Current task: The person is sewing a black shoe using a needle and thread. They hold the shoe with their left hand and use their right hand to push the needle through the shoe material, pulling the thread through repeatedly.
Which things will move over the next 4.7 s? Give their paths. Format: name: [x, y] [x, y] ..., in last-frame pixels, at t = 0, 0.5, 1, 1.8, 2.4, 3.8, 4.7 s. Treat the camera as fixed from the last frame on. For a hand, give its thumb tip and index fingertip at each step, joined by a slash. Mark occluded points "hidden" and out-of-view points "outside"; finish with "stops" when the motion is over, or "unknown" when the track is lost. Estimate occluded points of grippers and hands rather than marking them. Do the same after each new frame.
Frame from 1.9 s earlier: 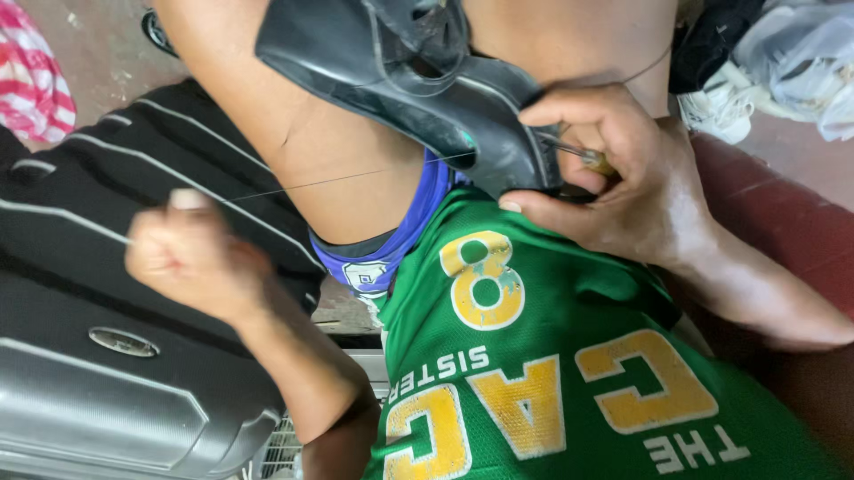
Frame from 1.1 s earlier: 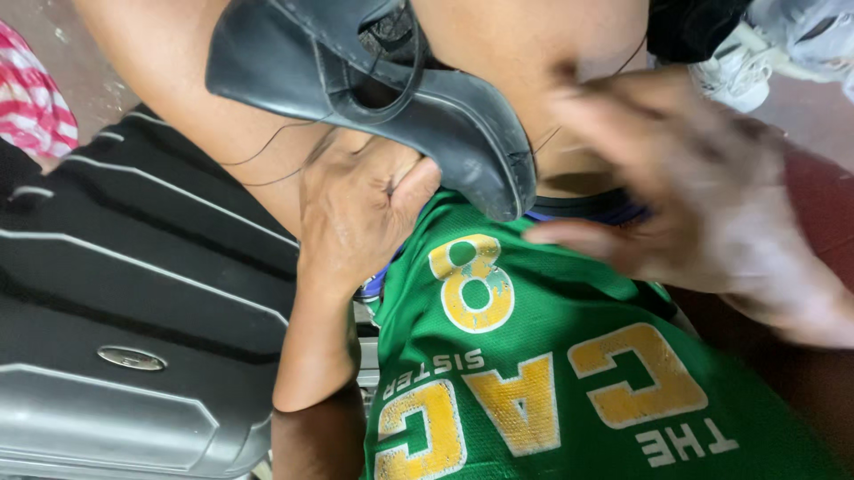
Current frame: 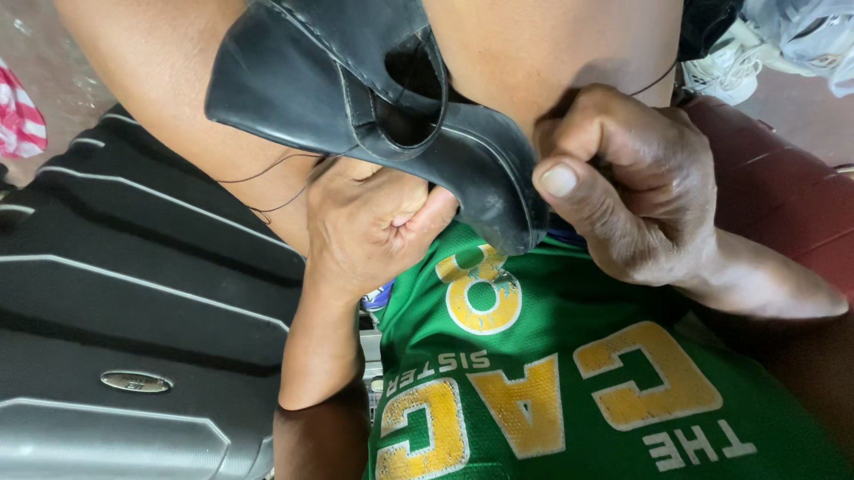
black leather shoe: [387, 104] [384, 98] [382, 101] [374, 95] [370, 103] [382, 110] [385, 102]
sewing awl with yellow handle: hidden hidden [544, 171] [525, 159] [516, 164] [583, 145] [526, 161]
black thread: [274, 180] [280, 178] [278, 181] [278, 181] [278, 181] [226, 155] [265, 177]
left hand: [448, 179]/[412, 210] [496, 221]/[446, 149] [493, 215]/[448, 142] [498, 214]/[448, 144] [498, 204]/[443, 138] [340, 194]/[346, 171] [449, 179]/[419, 196]
right hand: [553, 170]/[576, 196] [640, 147]/[633, 133] [584, 172]/[543, 158] [589, 187]/[546, 143] [554, 173]/[551, 167] [541, 152]/[553, 138] [562, 185]/[565, 136]

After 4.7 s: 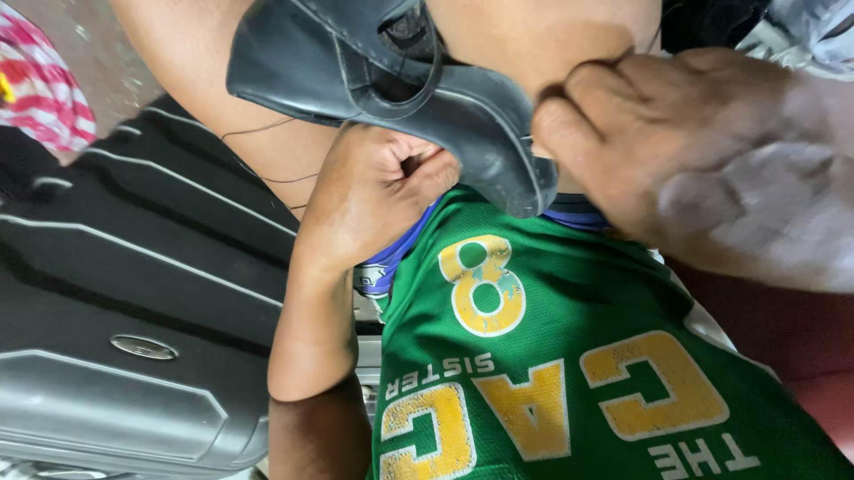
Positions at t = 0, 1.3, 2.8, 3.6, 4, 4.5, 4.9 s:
black leather shoe: [394, 80] [364, 67] [369, 98] [379, 83] [388, 91] [389, 89] [394, 85]
sewing awl with yellow handle: [534, 139] [590, 155] [625, 152] [556, 150] [613, 157] [598, 150] [654, 174]
black thread: [274, 153] [283, 161] [261, 190] [326, 178] [277, 173] [272, 169] [281, 172]
left hand: [456, 159]/[426, 176] [465, 188]/[453, 123] [405, 174]/[403, 149] [210, 182]/[213, 227] [453, 153]/[434, 130] [418, 153]/[382, 200] [448, 167]/[441, 154]
right hand: [570, 163]/[574, 113] [574, 174]/[583, 141] [583, 209]/[594, 104] [492, 195]/[505, 107] [556, 223]/[563, 65] [560, 192]/[586, 135] [668, 117]/[641, 142]

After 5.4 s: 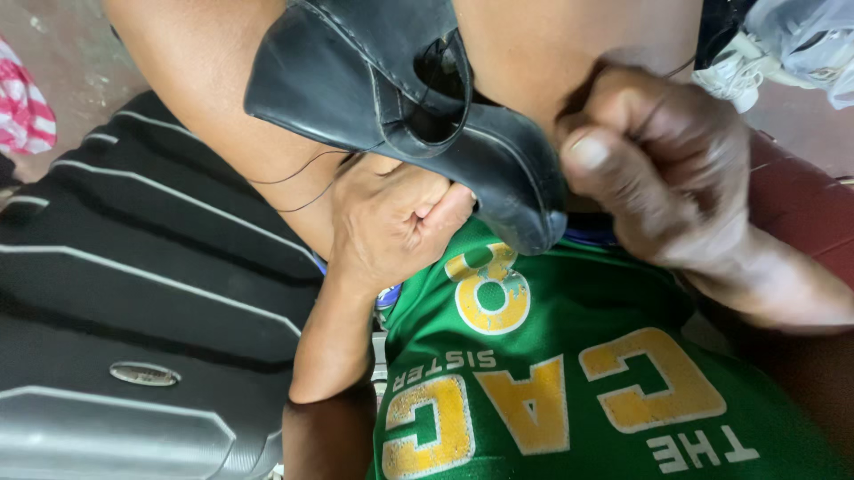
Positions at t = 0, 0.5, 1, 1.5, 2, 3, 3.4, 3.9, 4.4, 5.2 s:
black leather shoe: [407, 107] [401, 94] [399, 99] [402, 102] [401, 101] [406, 114] [412, 108] [373, 104] [420, 77] [397, 95]
sewing awl with yellow handle: [663, 136] [649, 87] [562, 168] [538, 157] [530, 164] [601, 143] [598, 157] [525, 159] [590, 119] [675, 139]
black thread: [296, 184] [291, 181] [291, 179] [299, 182] [301, 184] [279, 183] [312, 178] [272, 172] [298, 162] [326, 199]
left hand: [464, 180]/[438, 203] [457, 158]/[436, 153] [456, 149]/[436, 145] [454, 147]/[443, 135] [452, 140]/[447, 129] [384, 225]/[363, 212] [418, 180]/[427, 178] [428, 188]/[406, 219] [474, 159]/[440, 184] [551, 162]/[554, 137]
right hand: [588, 145]/[611, 178] [617, 176]/[604, 146] [592, 170]/[551, 148] [599, 188]/[553, 147] [566, 163]/[566, 157] [566, 151]/[574, 140] [559, 175]/[565, 156] [565, 171]/[556, 147] [581, 146]/[628, 92] [609, 168]/[673, 133]

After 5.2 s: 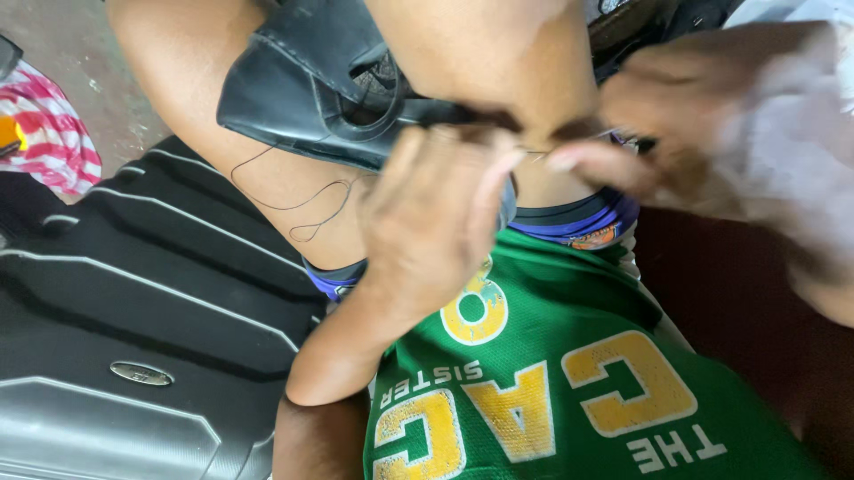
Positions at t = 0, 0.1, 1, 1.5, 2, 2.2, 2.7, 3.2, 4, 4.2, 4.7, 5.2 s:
black leather shoe: [354, 104] [362, 92] [344, 138] [340, 125] [372, 109] [369, 105] [364, 105] [372, 106] [360, 119] [352, 119] [373, 124] [380, 133]
sewing awl with yellow handle: [617, 139] [575, 177] [550, 186] [536, 191] [610, 148] [624, 137] [557, 184] [531, 158] [535, 161] [582, 149] [556, 126] [590, 93]
black thread: [296, 200] [293, 192] [525, 129] [289, 213] [261, 188] [260, 177] [257, 175] [289, 175] [266, 182] [252, 192] [263, 190] [273, 200]
left hand: [501, 162]/[498, 138] [489, 150]/[485, 141] [531, 219]/[454, 96] [486, 224]/[465, 176] [417, 178]/[389, 151] [418, 167]/[398, 160] [413, 167]/[379, 199] [233, 183]/[232, 214] [390, 167]/[382, 194] [383, 198]/[357, 217] [439, 182]/[418, 171] [438, 194]/[422, 183]
right hand: [559, 168]/[616, 134] [533, 224]/[562, 182] [533, 135]/[537, 109] [557, 166]/[537, 130] [614, 124]/[605, 89] [619, 117]/[613, 89] [513, 242]/[515, 138] [473, 210]/[487, 109] [494, 213]/[511, 144] [546, 176]/[570, 160] [551, 150]/[555, 168] [569, 117]/[560, 149]

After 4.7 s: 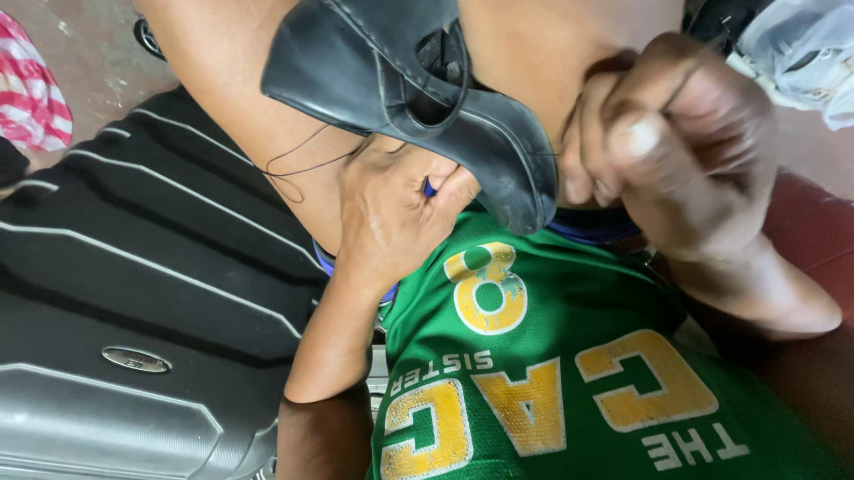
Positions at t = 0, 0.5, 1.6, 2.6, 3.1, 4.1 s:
black leather shoe: [414, 101] [425, 109] [397, 131] [408, 137] [399, 135] [397, 124]
sewing awl with yellow handle: [638, 107] [673, 73] [526, 193] [521, 181] [534, 179] [563, 175]
black thread: [296, 165] [307, 177] [275, 150] [275, 150] [275, 150] [303, 161]
left hand: [475, 167]/[456, 155] [476, 179]/[461, 167] [477, 223]/[465, 199] [472, 208]/[463, 178] [470, 203]/[462, 185] [349, 216]/[364, 214]
right hand: [636, 131]/[625, 154] [652, 98]/[624, 135] [558, 199]/[527, 176] [572, 186]/[550, 169] [519, 176]/[524, 170] [533, 184]/[550, 165]

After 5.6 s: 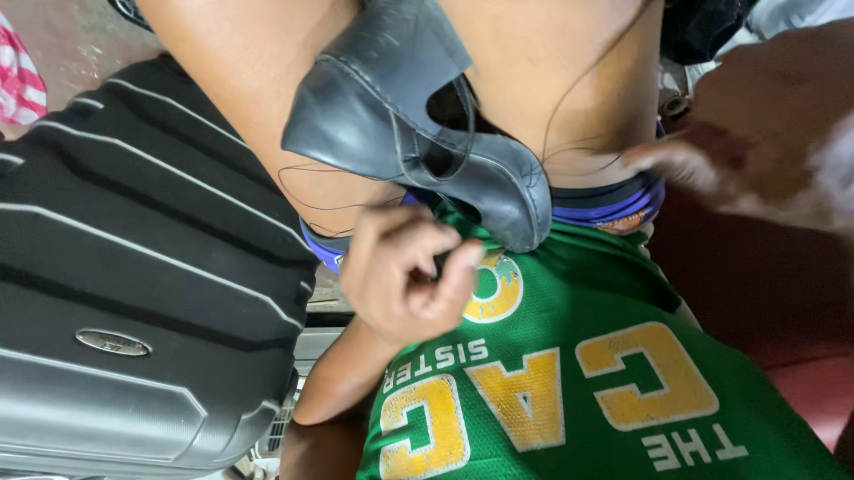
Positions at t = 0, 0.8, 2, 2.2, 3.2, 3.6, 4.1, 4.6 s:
black leather shoe: [420, 133] [482, 98] [420, 119] [419, 134] [424, 133] [434, 127] [422, 132] [425, 128]
sewing awl with yellow handle: [638, 159] [627, 200] [605, 184] [634, 185] [586, 192] [542, 176] [621, 165] [599, 184]
black thread: [334, 187] [406, 162] [337, 191] [575, 180] [337, 196] [353, 194] [340, 197] [344, 194]
left hand: [488, 225]/[452, 219] [520, 202]/[525, 136] [482, 232]/[477, 219] [419, 213]/[419, 202] [398, 211]/[396, 205] [477, 200]/[451, 214] [444, 204]/[436, 203] [474, 199]/[458, 188]
right hand: [610, 200]/[687, 159] [612, 223]/[621, 206] [604, 196]/[569, 158] [618, 214]/[604, 140] [567, 242]/[569, 121] [567, 178]/[526, 130] [628, 183]/[626, 167] [591, 200]/[606, 178]

